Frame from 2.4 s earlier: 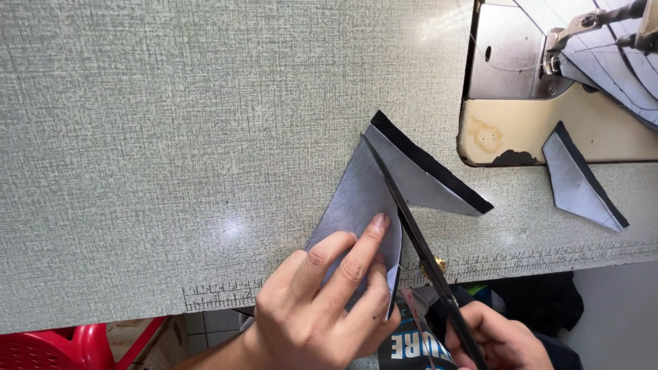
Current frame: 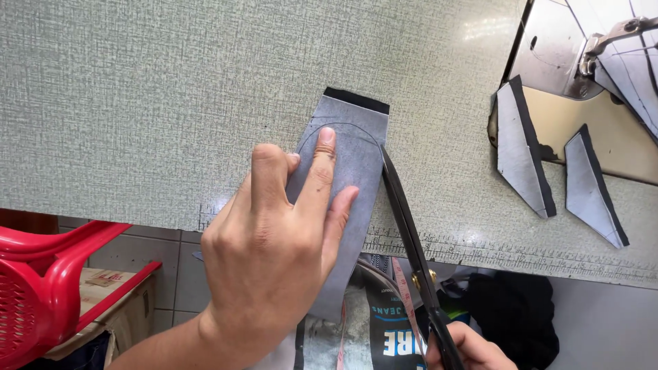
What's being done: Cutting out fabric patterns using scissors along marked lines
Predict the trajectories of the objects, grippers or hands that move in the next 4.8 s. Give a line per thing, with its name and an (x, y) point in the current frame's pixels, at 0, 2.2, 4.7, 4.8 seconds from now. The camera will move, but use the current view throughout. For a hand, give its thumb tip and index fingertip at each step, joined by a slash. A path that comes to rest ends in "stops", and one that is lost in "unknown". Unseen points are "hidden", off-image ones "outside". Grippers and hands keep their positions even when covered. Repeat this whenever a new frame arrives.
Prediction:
black tailor's scissors: (422, 275) (433, 287) hidden hidden
grey fabric pattern piece: (334, 206) (313, 203) (244, 138) (245, 140)
left hand: (350, 181)/(329, 137) (349, 209)/(375, 190) (363, 222)/(354, 223) (366, 214)/(359, 205)
right hand: (423, 369)/(431, 362) (454, 369)/outside unknown

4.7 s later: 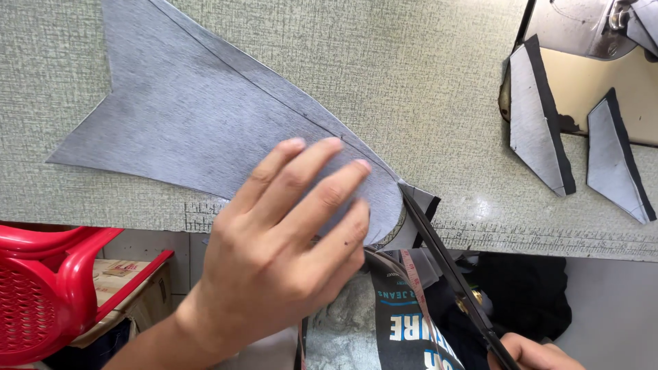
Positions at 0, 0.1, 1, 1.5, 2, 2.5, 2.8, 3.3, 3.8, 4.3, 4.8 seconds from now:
black tailor's scissors: hidden hidden hidden (453, 285) (445, 282) (450, 286) (442, 271) (437, 275) (423, 271) (427, 274) (423, 271)
grey fabric pattern piece: (221, 128) (224, 130) (271, 109) (273, 106) (288, 113) (301, 139) (312, 156) (322, 159) (321, 177) (330, 201) (330, 204)
left hand: (362, 217)/(354, 217) (366, 207)/(359, 196) (363, 214)/(361, 213) (365, 217)/(360, 217) (366, 225)/(361, 228) (324, 158)/(286, 77) (331, 176)/(298, 104) (338, 184)/(307, 117) (326, 178)/(312, 125) (325, 168)/(296, 122) (322, 173)/(300, 132)

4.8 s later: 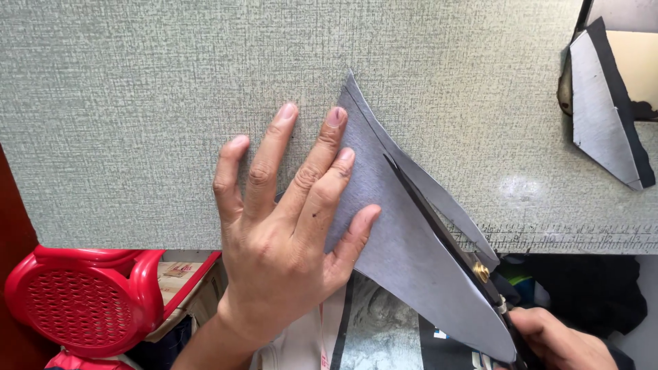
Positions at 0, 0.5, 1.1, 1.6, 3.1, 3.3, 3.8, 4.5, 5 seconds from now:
black tailor's scissors: (474, 273) (455, 265) (443, 264) (433, 257) (586, 168) (615, 137) (555, 135) (535, 320) (615, 367)
grey fabric pattern piece: (386, 231) (385, 229) (388, 229) (386, 228) (471, 197) (500, 196) (415, 53) outside outside
left hand: (375, 202)/(350, 162) (380, 204)/(355, 165) (387, 206)/(362, 163) (388, 207)/(360, 165) (415, 271)/(403, 216) (427, 273)/(408, 231) (291, 229)/(296, 245) outside (631, 262)/outside
right hand: (488, 366)/(492, 333) (472, 359)/(468, 326) (465, 358)/(460, 337) (462, 354)/(449, 327) outside/(595, 235) outside/(628, 239) (609, 275)/(593, 211) outside/(577, 362) outside

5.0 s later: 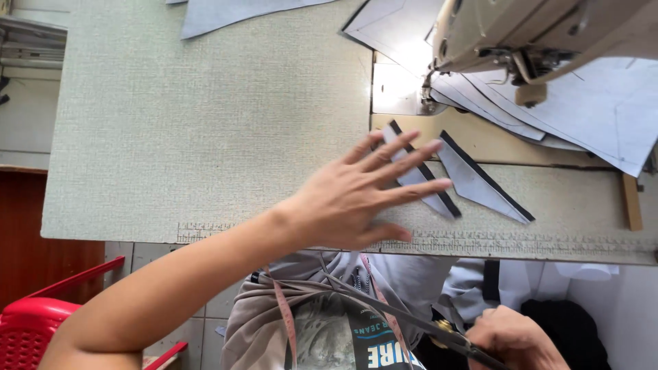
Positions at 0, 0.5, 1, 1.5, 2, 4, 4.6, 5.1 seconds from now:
black tailor's scissors: (437, 331) outside outside (394, 358) (393, 313) (422, 301) (429, 302) (421, 293)
grey fabric pattern piece: (591, 111) (591, 111) (621, 112) (437, 176) (223, 180) (212, 188) (210, 192) (209, 197)
left hand: (414, 235)/(448, 175) (470, 242)/(516, 246) (613, 169)/(623, 171) (405, 277)/(411, 242) (272, 213)/(280, 187) (254, 193)/(262, 183) (254, 196)/(261, 183) (265, 206)/(263, 184)
right hand: outside/(482, 369) outside outside outside (432, 352)/(431, 356) (439, 365)/(448, 369) outside/(452, 369) (443, 365)/(446, 363)

